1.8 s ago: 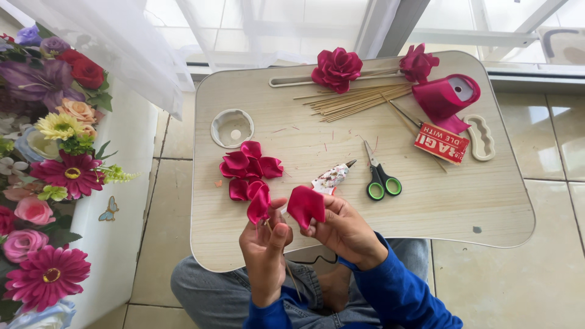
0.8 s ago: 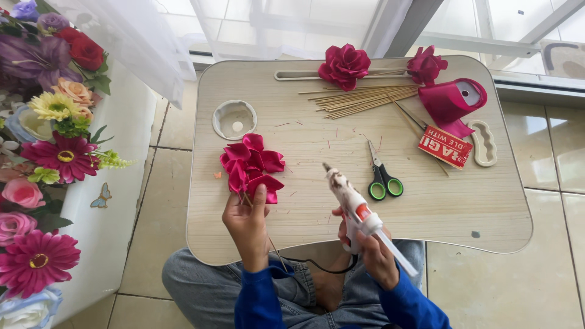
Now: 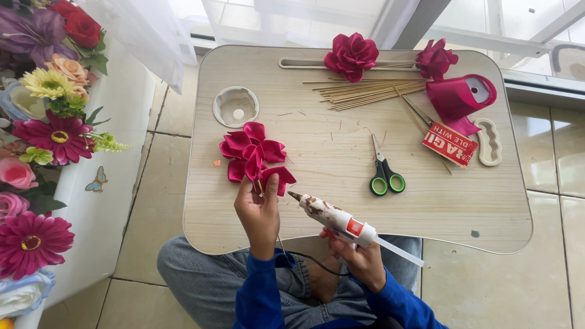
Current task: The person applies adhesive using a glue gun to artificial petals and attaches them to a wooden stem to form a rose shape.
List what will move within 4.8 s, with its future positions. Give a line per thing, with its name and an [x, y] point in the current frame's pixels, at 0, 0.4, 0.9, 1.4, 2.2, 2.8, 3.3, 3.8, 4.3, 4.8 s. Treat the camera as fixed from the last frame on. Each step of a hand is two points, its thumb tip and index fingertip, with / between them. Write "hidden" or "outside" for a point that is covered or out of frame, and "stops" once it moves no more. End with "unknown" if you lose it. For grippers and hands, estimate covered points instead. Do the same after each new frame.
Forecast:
right hand: [333, 241]/[325, 231] [333, 239]/[326, 228] [332, 240]/[327, 229] [332, 239]/[328, 232] [332, 236]/[329, 227] [332, 233]/[329, 227] [332, 233]/[329, 229] [335, 231]/[331, 228] [337, 230]/[333, 229] [339, 228]/[336, 228]

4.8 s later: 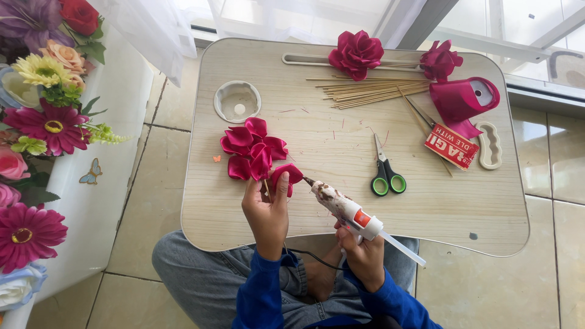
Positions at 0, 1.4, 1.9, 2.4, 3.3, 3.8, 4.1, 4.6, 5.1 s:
white hot glue gun: [349, 214] [332, 175] [343, 170] stops
pink ribbon rosebud on wooden stem: [261, 164] [258, 184] [271, 175] [286, 180] [172, 160] [190, 157] [192, 167] [246, 257] [291, 226]
pink satin petal: [287, 177] [290, 192] [314, 177] [326, 174] [335, 184] [283, 241] [292, 229] [327, 210] [320, 210]
left hand: [286, 174]/[277, 166] [286, 190]/[270, 173] [272, 198]/[294, 178] [295, 203]/[299, 203] [188, 184]/[194, 181] [213, 177]/[211, 171] [217, 185]/[217, 180] [282, 262]/[272, 254] [309, 231]/[297, 231]
right hand: [341, 227]/[337, 227] [330, 192]/[340, 176] [325, 177]/[327, 174] [335, 181]/[344, 185] [339, 187]/[338, 177] [277, 239]/[276, 238] [289, 228]/[287, 226] [330, 209]/[328, 205] [318, 210]/[317, 207]

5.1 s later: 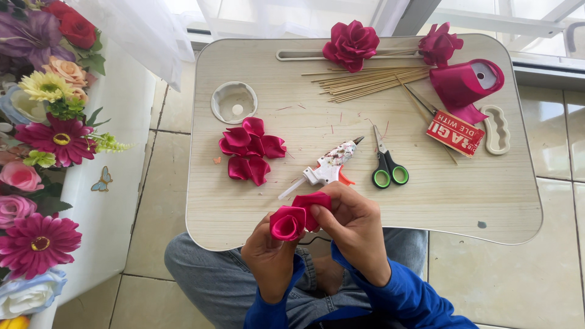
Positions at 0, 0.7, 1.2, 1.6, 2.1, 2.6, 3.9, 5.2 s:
pink ribbon rosebud on wooden stem: [287, 224] [297, 222] [301, 226] [307, 227] [316, 229] [321, 233] [324, 227] [325, 234]
left hand: [306, 228]/[293, 229] [304, 225]/[293, 222] [306, 226]/[295, 225] [306, 228]/[298, 230] [304, 228]/[301, 228] [307, 230]/[307, 232] [314, 235]/[313, 226] [324, 244]/[318, 236]
right hand: [311, 207]/[310, 204] [312, 215]/[312, 206] [317, 226]/[314, 214] [325, 238]/[316, 214] [329, 228]/[320, 212] [332, 236]/[320, 214] [332, 236]/[321, 215] [332, 244]/[322, 220]

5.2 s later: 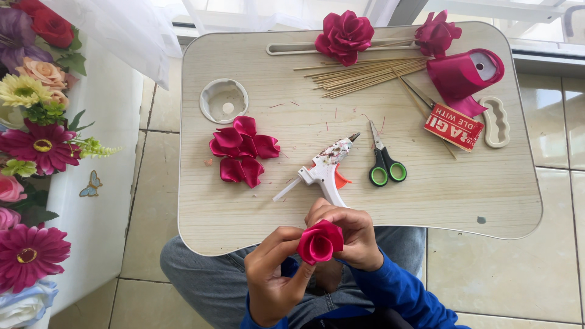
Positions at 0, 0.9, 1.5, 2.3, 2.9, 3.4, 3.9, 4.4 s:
pink ribbon rosebud on wooden stem: [320, 243] [324, 241] [311, 232] [311, 235] [313, 228] [312, 237] [307, 237] [306, 237]
left hand: [319, 255]/[313, 245] [322, 253]/[314, 237] [309, 244]/[296, 231] [306, 246]/[298, 231] [306, 240]/[292, 223] [310, 244]/[295, 234] [303, 238]/[298, 241] [296, 235]/[294, 247]
right hand: [328, 253]/[317, 228] [329, 251]/[319, 229] [319, 238]/[313, 226] [321, 240]/[312, 226] [325, 234]/[314, 217] [328, 236]/[324, 213] [324, 242]/[320, 220] [322, 247]/[318, 223]

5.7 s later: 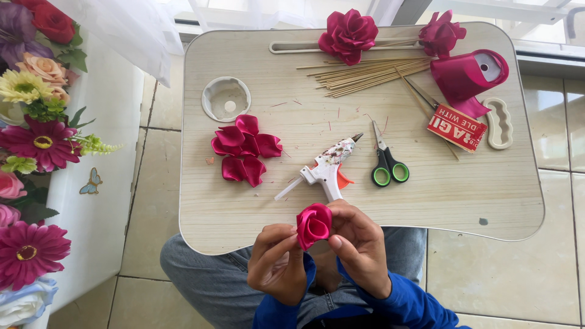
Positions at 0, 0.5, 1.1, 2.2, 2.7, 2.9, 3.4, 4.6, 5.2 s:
pink ribbon rosebud on wooden stem: [314, 225] [318, 222] [316, 207] [307, 236] [310, 248] [307, 246] [304, 219] [311, 228] [319, 233]
left hand: [301, 236]/[299, 237] [303, 237]/[298, 239] [307, 224]/[303, 214] [303, 234]/[295, 226] [306, 250]/[296, 230] [300, 261]/[283, 233] [312, 241]/[300, 221] [302, 232]/[298, 233] [310, 231]/[303, 232]
right hand: [333, 237]/[324, 214] [326, 240]/[323, 210] [321, 219]/[324, 196] [310, 243]/[307, 215] [315, 240]/[312, 227] [314, 238]/[310, 223] [309, 229]/[326, 220] [320, 234]/[302, 218] [315, 236]/[312, 223]

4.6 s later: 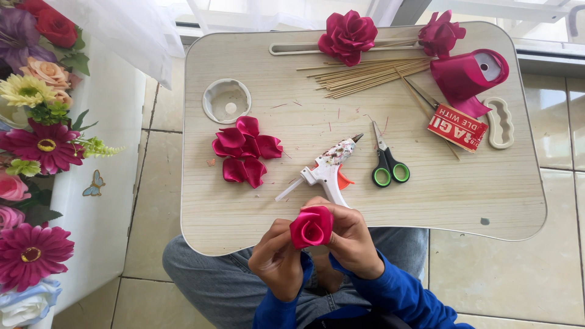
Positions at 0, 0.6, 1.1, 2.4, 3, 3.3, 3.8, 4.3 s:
pink ribbon rosebud on wooden stem: [311, 228] [319, 233] [317, 234] [313, 236] [303, 221] [304, 223] [249, 225] [252, 230]
left hand: [302, 232]/[299, 233] [310, 231]/[303, 232] [309, 235]/[298, 233] [308, 237]/[291, 242] [304, 230]/[301, 227] [308, 239]/[299, 220] [273, 234]/[263, 223] [276, 237]/[277, 235]
right hand: [320, 234]/[302, 218] [315, 235]/[312, 223] [319, 245]/[304, 217] [317, 251]/[300, 238] [310, 232]/[305, 217] [316, 230]/[306, 219] [303, 146]/[302, 137] [279, 159]/[275, 148]

